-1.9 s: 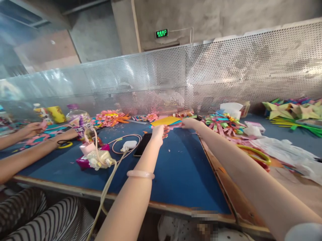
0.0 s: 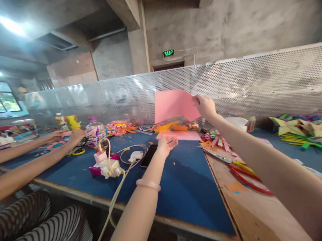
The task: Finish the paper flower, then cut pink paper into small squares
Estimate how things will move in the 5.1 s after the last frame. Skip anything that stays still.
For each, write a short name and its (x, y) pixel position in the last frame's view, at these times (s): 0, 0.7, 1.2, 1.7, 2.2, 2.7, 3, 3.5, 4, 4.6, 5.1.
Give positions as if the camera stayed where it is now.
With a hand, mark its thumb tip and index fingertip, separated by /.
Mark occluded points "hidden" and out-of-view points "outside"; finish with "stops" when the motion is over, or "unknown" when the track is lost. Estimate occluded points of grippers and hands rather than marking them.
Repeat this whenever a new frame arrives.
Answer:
yellow paper sheet: (164, 128) (173, 139) stops
pink paper sheet: (176, 106) (239, 163) hidden (253, 161) (246, 158) (264, 154) (257, 152) (252, 153) (252, 153) (255, 155) (254, 155)
left hand: (166, 133)/(169, 135) (181, 140)/(182, 134) (183, 135)/(184, 134) (179, 138)/(178, 133) (183, 139)/(183, 138) (184, 139)/(182, 132) (185, 138)/(184, 133) (183, 135)/(183, 132) (182, 135)/(183, 135) stops
right hand: (195, 100)/(194, 99) (217, 136)/(209, 130) (203, 136)/(198, 125) (206, 139)/(197, 139) (198, 145)/(199, 142) (200, 144)/(200, 136) (196, 147)/(195, 139) (196, 148)/(194, 142) (197, 148)/(195, 143) stops

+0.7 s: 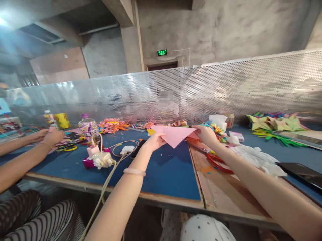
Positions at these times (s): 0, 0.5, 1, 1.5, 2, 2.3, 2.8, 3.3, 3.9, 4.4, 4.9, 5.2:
pink paper sheet: (174, 135) (177, 126) (176, 134) (181, 135) (182, 130) stops
left hand: (167, 135)/(168, 130) (168, 131)/(170, 130) (166, 133)/(165, 129) (169, 134)/(169, 133) (170, 134)/(169, 128) (170, 133)/(170, 129) (168, 130)/(169, 128) (168, 131)/(169, 131) (169, 131)/(171, 129) (168, 131)/(170, 130) (167, 130)/(169, 131) (164, 129)/(166, 128)
right hand: (197, 131)/(191, 126) (185, 131)/(182, 122) (187, 133)/(180, 133) (181, 139)/(183, 136) (182, 138)/(183, 131) (180, 141)/(179, 134) (179, 141)/(179, 137) (180, 141)/(179, 137) (180, 140)/(180, 137) (180, 140)/(181, 138) (180, 140)/(180, 138) (177, 140)/(177, 137)

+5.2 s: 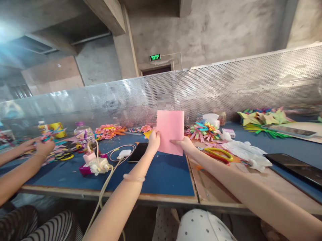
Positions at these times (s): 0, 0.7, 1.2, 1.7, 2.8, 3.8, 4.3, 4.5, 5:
pink paper sheet: (170, 132) (169, 136) (171, 135) (171, 136) (170, 138) (169, 136) (170, 143) stops
left hand: (158, 131)/(161, 130) (157, 134)/(158, 132) (158, 133)/(159, 131) (159, 134)/(160, 134) (159, 135)/(160, 136) (158, 134)/(159, 135) (161, 140)/(161, 142) (162, 138)/(162, 142) (163, 138)/(163, 141)
right hand: (171, 141)/(171, 138) (173, 141)/(172, 137) (174, 138)/(173, 137) (176, 142)/(174, 139) (178, 139)/(177, 140) (180, 133)/(179, 134) (180, 138)/(179, 138) stops

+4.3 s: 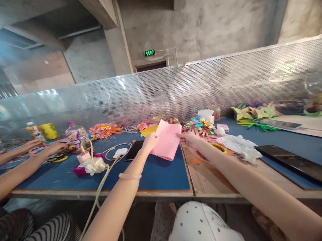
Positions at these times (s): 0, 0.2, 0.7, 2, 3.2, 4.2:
pink paper sheet: (167, 140) (166, 140) (167, 141) (167, 139) (174, 145) (175, 147)
left hand: (157, 137)/(157, 139) (158, 135)/(158, 139) (159, 135)/(159, 139) (158, 134)/(159, 136) (165, 139)/(165, 143) (166, 138)/(167, 141)
right hand: (176, 135)/(175, 135) (175, 135)/(176, 134) (175, 136)/(175, 135) (178, 133)/(178, 134) (183, 133)/(186, 131) (184, 129)/(185, 130)

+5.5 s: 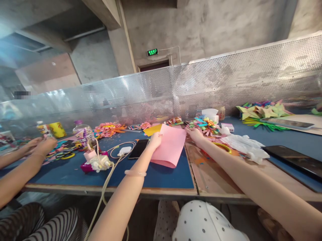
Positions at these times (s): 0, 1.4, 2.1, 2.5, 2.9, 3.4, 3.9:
pink paper sheet: (170, 145) (165, 139) (165, 137) (164, 137) (164, 136) (164, 136) (162, 134)
left hand: (162, 134)/(164, 137) (155, 130)/(157, 132) (154, 128)/(156, 131) (153, 128)/(155, 131) (152, 128)/(154, 130) stops
right hand: (185, 129)/(184, 132) (174, 139)/(174, 142) (173, 140)/(172, 143) (173, 139)/(172, 143) (173, 140)/(171, 144) (174, 136)/(172, 140) (173, 140)/(171, 143)

